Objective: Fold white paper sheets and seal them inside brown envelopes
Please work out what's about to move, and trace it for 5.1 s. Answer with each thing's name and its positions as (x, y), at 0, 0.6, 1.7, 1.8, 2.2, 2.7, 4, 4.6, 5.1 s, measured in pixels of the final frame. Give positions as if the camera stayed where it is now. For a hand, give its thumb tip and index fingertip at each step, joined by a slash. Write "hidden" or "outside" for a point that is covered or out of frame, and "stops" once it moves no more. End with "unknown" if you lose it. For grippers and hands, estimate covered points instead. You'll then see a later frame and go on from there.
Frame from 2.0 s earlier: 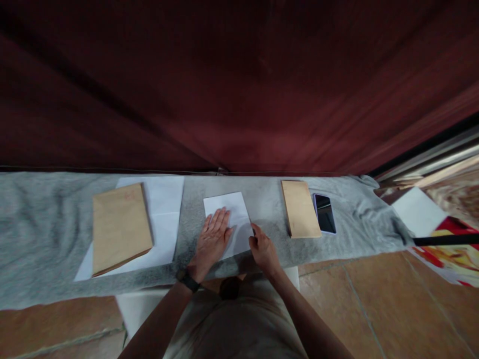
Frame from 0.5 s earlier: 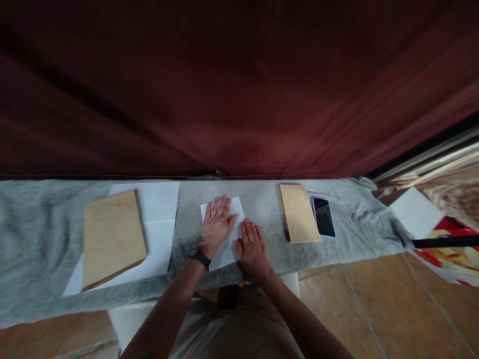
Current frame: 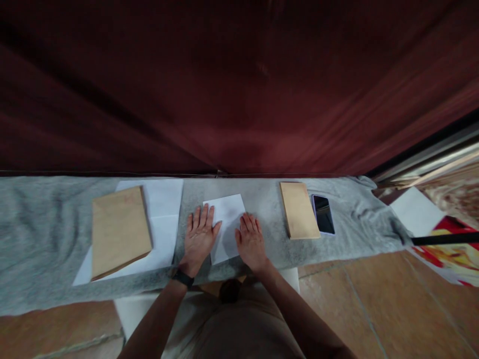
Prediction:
folded white paper sheet: (228, 227) (227, 227) (228, 227) (228, 227) (227, 227) (228, 226) (228, 228) (225, 222) (231, 199)
left hand: (219, 224)/(213, 208) (216, 223)/(213, 206) (228, 244)/(225, 226) (229, 245)/(225, 225) (224, 248)/(218, 228) (223, 249)/(217, 229) (216, 226)/(210, 214) (214, 206)/(210, 205) (211, 224)/(221, 221)
right hand: (237, 231)/(239, 218) (239, 223)/(241, 209) (219, 221)/(220, 207) (222, 218)/(223, 205) (239, 217)/(240, 203) (238, 236)/(236, 220) (242, 216)/(242, 204) (242, 197)/(241, 201) (262, 214)/(252, 211)

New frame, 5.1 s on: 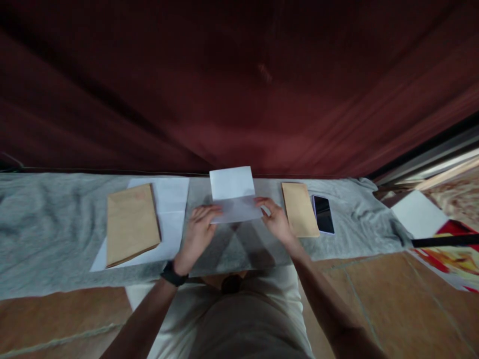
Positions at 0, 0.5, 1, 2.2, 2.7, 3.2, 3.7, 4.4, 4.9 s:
folded white paper sheet: (234, 196) (234, 222) (234, 218) (233, 215) (232, 215) (233, 220) (232, 213) stops
left hand: (215, 220)/(224, 217) (221, 252)/(227, 246) (220, 237)/(221, 236) (218, 231)/(219, 229) (222, 234)/(223, 233) (220, 240)/(229, 237) (218, 220)/(217, 225) (216, 213)/(212, 217) (216, 212)/(211, 215)
right hand: (263, 212)/(253, 208) (257, 245)/(245, 240) (253, 233)/(251, 234) (252, 224)/(251, 231) (251, 227)/(250, 231) (250, 235)/(243, 233) (250, 217)/(249, 215) (247, 209)/(250, 203) (247, 207)/(250, 203)

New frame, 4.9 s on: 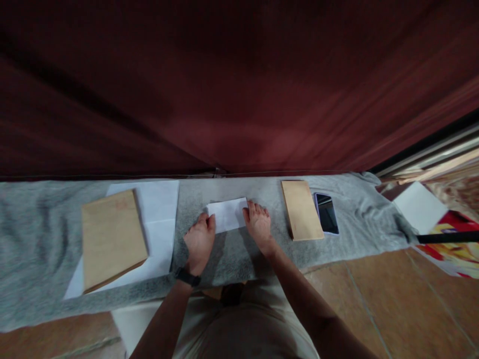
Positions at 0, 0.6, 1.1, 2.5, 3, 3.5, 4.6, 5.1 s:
folded white paper sheet: (228, 214) (227, 215) (227, 216) (229, 214) (228, 216) (228, 215) (232, 225) (233, 224)
left hand: (211, 218)/(206, 220) (212, 218)/(207, 221) (210, 218)/(206, 219) (223, 224)/(221, 207) (212, 229)/(205, 214) (220, 223)/(213, 212) (217, 225)/(222, 217) (219, 221)/(227, 211)
right hand: (246, 210)/(248, 204) (230, 223)/(232, 207) (228, 224)/(233, 207) (225, 223)/(225, 208) (244, 217)/(246, 203) (243, 217)/(246, 203) (260, 223)/(263, 210) (232, 229)/(232, 213)

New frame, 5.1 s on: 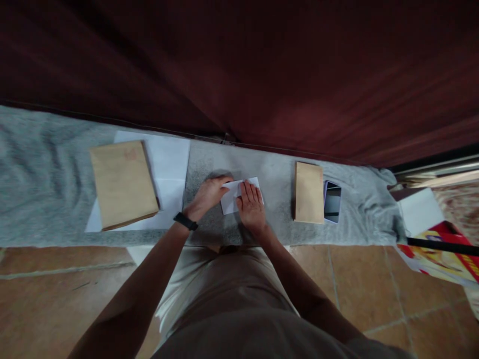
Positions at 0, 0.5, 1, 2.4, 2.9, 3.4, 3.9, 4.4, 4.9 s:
left hand: (226, 189)/(235, 182) (231, 190)/(239, 177) (247, 212)/(241, 192) (226, 211)/(226, 193) (231, 210)/(229, 193) (226, 211)/(227, 194) (202, 200)/(198, 182) (218, 211)/(219, 194) (234, 216)/(230, 197)
right hand: (238, 199)/(240, 185) (238, 200)/(240, 185) (239, 203)/(240, 186) (240, 207)/(241, 192) (251, 208)/(254, 192) (232, 204)/(231, 190) (236, 204)/(238, 189) (233, 207)/(239, 189) (250, 205)/(254, 189)

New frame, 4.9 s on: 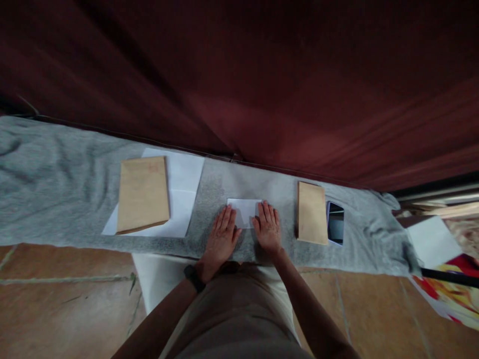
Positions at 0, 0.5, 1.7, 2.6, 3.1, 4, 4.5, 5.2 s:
left hand: (239, 230)/(236, 211) (247, 229)/(250, 212) (248, 237)/(250, 220) (238, 219)/(238, 217) (232, 212)/(232, 214) (227, 212)/(228, 207) (249, 228)/(245, 209) (239, 228)/(237, 209)
right hand: (255, 220)/(259, 205) (252, 223)/(251, 209) (254, 230)/(255, 214) (267, 217)/(263, 215) (267, 216)/(269, 203) (249, 225)/(252, 211) (253, 225)/(255, 210) (246, 226)/(248, 212)

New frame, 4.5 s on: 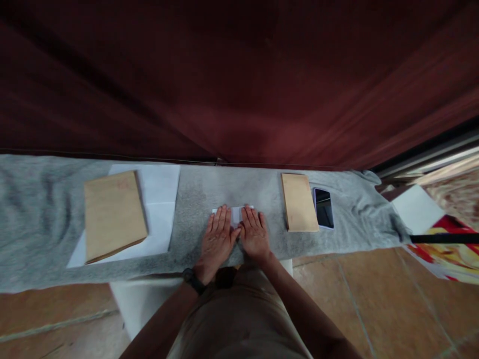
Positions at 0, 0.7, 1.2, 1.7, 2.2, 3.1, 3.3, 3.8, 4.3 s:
left hand: (236, 230)/(230, 211) (226, 232)/(221, 212) (220, 234)/(213, 216) (236, 236)/(229, 219) (219, 214)/(223, 210) (214, 241)/(226, 231) (213, 240)/(225, 232) (235, 231)/(235, 213) (235, 233)/(230, 213)
right hand: (241, 226)/(241, 209) (233, 228)/(233, 213) (239, 228)/(242, 211) (246, 219)/(242, 207) (250, 207)/(245, 208) (240, 226)/(237, 210) (228, 227)/(225, 213) (231, 232)/(230, 215) (243, 229)/(247, 212)

